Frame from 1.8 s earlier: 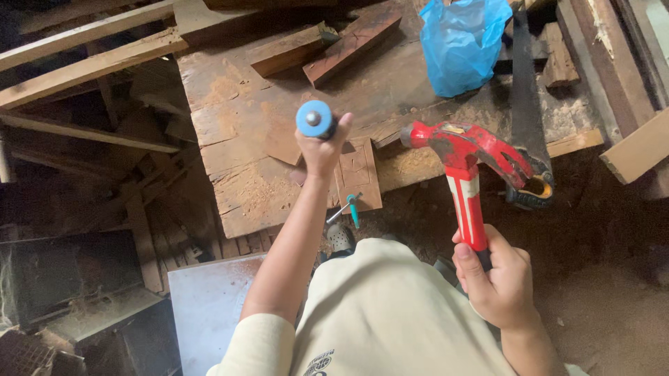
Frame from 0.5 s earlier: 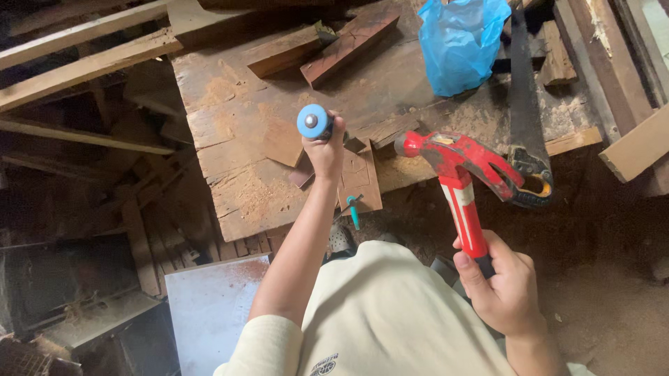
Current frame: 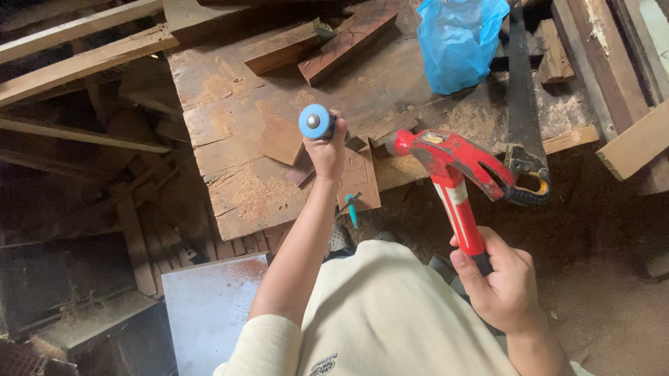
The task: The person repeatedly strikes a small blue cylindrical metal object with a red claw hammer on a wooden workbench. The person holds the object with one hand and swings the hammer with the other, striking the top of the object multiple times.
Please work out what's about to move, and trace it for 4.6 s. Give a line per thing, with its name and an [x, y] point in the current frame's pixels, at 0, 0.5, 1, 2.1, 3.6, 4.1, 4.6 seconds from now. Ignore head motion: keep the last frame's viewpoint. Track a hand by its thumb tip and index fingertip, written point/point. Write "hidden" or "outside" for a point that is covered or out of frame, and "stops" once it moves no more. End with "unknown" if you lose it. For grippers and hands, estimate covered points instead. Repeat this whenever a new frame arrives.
red claw hammer: [452, 190] [446, 189] [443, 181] [399, 128] [369, 161] [414, 140] [418, 140]
chisel with blue-capped handle: [318, 123] [317, 126] [318, 128] [324, 132] [337, 132] [316, 127] [341, 117]
left hand: [342, 120]/[333, 117] [342, 121]/[332, 118] [345, 124]/[334, 122] [352, 127]/[342, 125] [359, 136]/[350, 136] [343, 122]/[333, 118] [361, 115]/[352, 125]
right hand: [453, 251]/[459, 239] [452, 248]/[459, 234] [453, 243]/[459, 226] [434, 190]/[446, 168] [405, 196]/[419, 184] [441, 190]/[455, 182] [445, 193]/[456, 184]

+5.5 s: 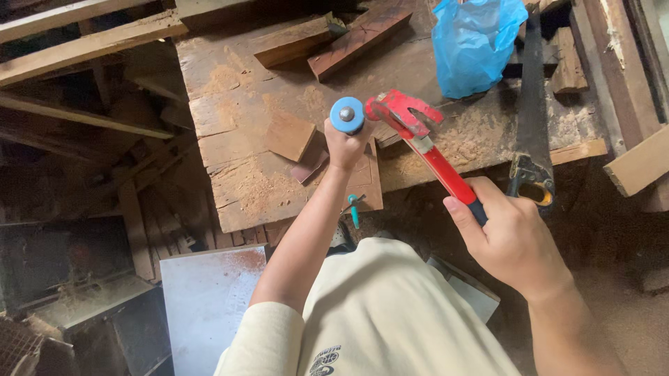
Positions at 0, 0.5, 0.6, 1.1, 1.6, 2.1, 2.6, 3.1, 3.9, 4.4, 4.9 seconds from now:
red claw hammer: [423, 146] [424, 116] [418, 118] [410, 117] [394, 117] [406, 121] [457, 116] [465, 126] [442, 150] [430, 151] [447, 130]
chisel with blue-capped handle: [348, 116] [354, 114] [359, 116] [351, 112] [364, 115] [368, 120] [370, 117] [344, 100] [368, 121] [370, 123] [375, 123]
left hand: [374, 117]/[364, 123] [380, 111]/[367, 126] [382, 112]/[372, 122] [376, 108]/[365, 118] [386, 117]/[376, 121] [389, 120]/[380, 117] [391, 120]/[380, 120] [372, 102]/[360, 111] [387, 123]/[379, 112] [386, 123]/[379, 110] [390, 125]/[382, 119]
right hand: [451, 200]/[462, 192] [452, 187]/[464, 172] [442, 182]/[456, 170] [435, 168]/[454, 160] [429, 165]/[452, 161] [442, 174]/[463, 166] [459, 183]/[477, 174] [476, 195]/[489, 190] [460, 212]/[471, 206] [450, 212]/[464, 207] [451, 190]/[463, 182]

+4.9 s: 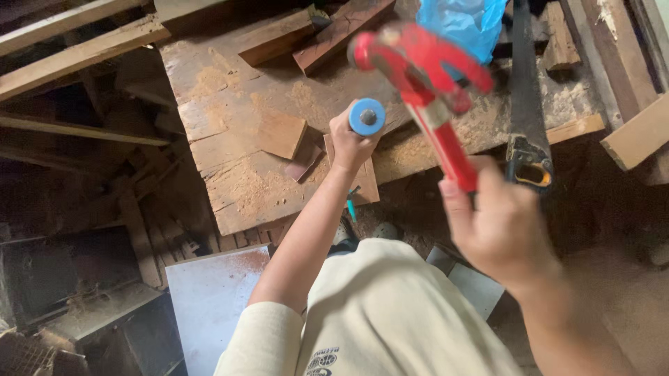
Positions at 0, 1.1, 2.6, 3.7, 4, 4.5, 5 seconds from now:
red claw hammer: [433, 119] [424, 132] [402, 152] [472, 140] [475, 140] [467, 143] [452, 149]
chisel with blue-capped handle: [366, 118] [372, 120] [375, 126] [276, 128] [289, 137] [298, 149] [309, 135]
left hand: [381, 118]/[372, 113] [385, 122]/[376, 115] [390, 124]/[382, 105] [316, 127]/[281, 110] [321, 132]/[292, 129] [323, 133]/[300, 130] [338, 137]/[326, 129]
right hand: [439, 179]/[452, 171] [445, 190]/[455, 182] [426, 196]/[437, 193] [460, 193]/[460, 184] [467, 193]/[467, 183] [461, 194]/[461, 185] [435, 197]/[440, 191]

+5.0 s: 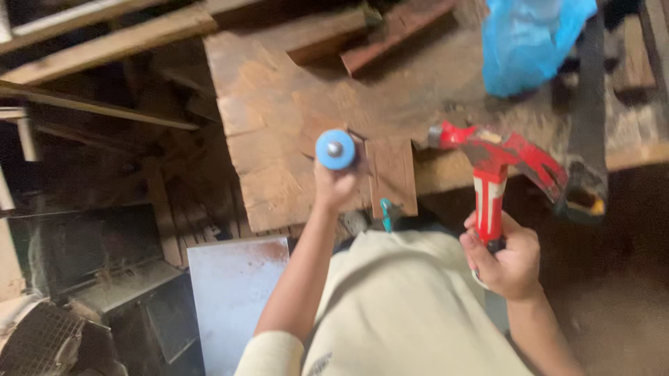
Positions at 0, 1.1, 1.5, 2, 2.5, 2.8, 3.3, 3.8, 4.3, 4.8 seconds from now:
red claw hammer: [489, 186] [485, 190] [475, 192] [466, 194] [460, 193] stops
chisel with blue-capped handle: [338, 151] [339, 134] [341, 134] [342, 132] [341, 131] [340, 129] [340, 130] [338, 128] [335, 131] [329, 131]
left hand: [368, 156]/[356, 146] [369, 125]/[355, 139] [369, 127]/[359, 137] [370, 126]/[361, 134] [368, 124]/[360, 133] [367, 120]/[360, 133] [367, 121]/[361, 131] [365, 120]/[360, 132] [363, 122]/[356, 133] [356, 122]/[349, 130]
right hand: [464, 234]/[470, 227] [477, 234]/[486, 224] [473, 238]/[481, 223] [467, 239]/[473, 223] [467, 237]/[472, 217] [466, 235]/[471, 216] [466, 234]/[473, 217] [466, 234]/[472, 211] stops

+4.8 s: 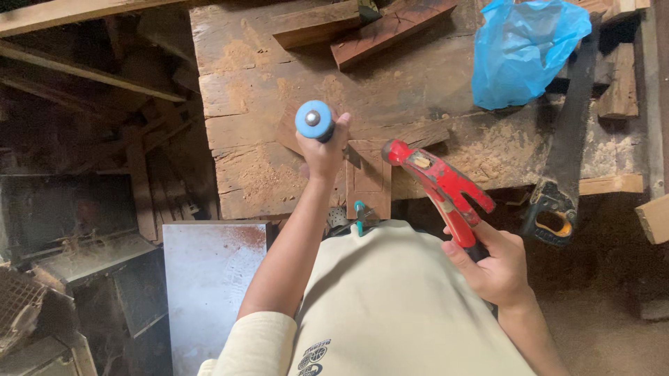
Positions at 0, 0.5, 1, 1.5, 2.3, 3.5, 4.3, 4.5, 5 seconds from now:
red claw hammer: [441, 198] [441, 199] [458, 191] [463, 134] [473, 134] [483, 172] [459, 169] stops
chisel with blue-capped handle: [317, 122] [319, 123] [362, 120] [381, 121] [380, 122] [385, 131] [362, 121] [368, 125] [372, 126]
left hand: [346, 116]/[338, 123] [348, 116]/[341, 125] [387, 123]/[375, 128] [401, 130]/[394, 123] [393, 130]/[377, 114] [390, 142]/[379, 117] [376, 128]/[359, 113] [379, 131]/[361, 115] [384, 136]/[367, 116]
right hand: [445, 244]/[452, 218] [446, 245]/[453, 220] [464, 236]/[472, 211] [473, 196]/[481, 180] [483, 197]/[492, 180] [488, 214]/[495, 196] [479, 220]/[485, 203] stops

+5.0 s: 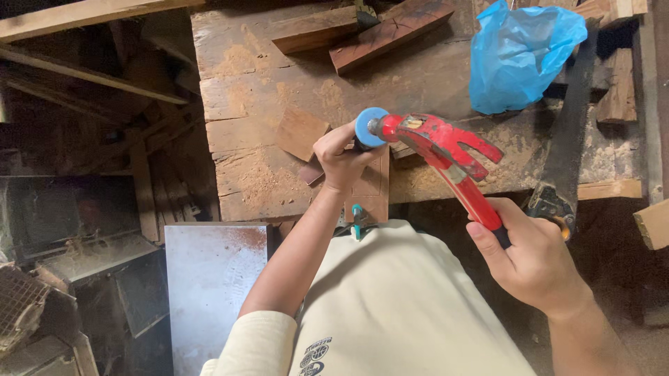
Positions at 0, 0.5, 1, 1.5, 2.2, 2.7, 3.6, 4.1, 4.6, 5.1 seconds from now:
red claw hammer: [453, 172] [485, 167] [505, 153] [433, 177] [441, 177] [437, 177] [417, 172] stops
chisel with blue-capped handle: [371, 129] [381, 131] [388, 136] [374, 151] [330, 132] [307, 127] [308, 133] [312, 133] [325, 130] [305, 138]
left hand: [382, 139]/[366, 119] [390, 145]/[379, 119] [395, 151]/[384, 122] [401, 163]/[391, 137] [364, 140]/[351, 132] [340, 115]/[327, 127] [340, 119]/[332, 132] [344, 120]/[334, 130] [354, 126]/[345, 129] [333, 124]/[325, 132]
right hand: [473, 225]/[479, 208] [493, 220]/[500, 201] [492, 204]/[499, 189] [465, 222]/[475, 205] [468, 230]/[475, 207] [464, 231]/[471, 210] [450, 225]/[457, 204] [446, 227]/[453, 204] stops

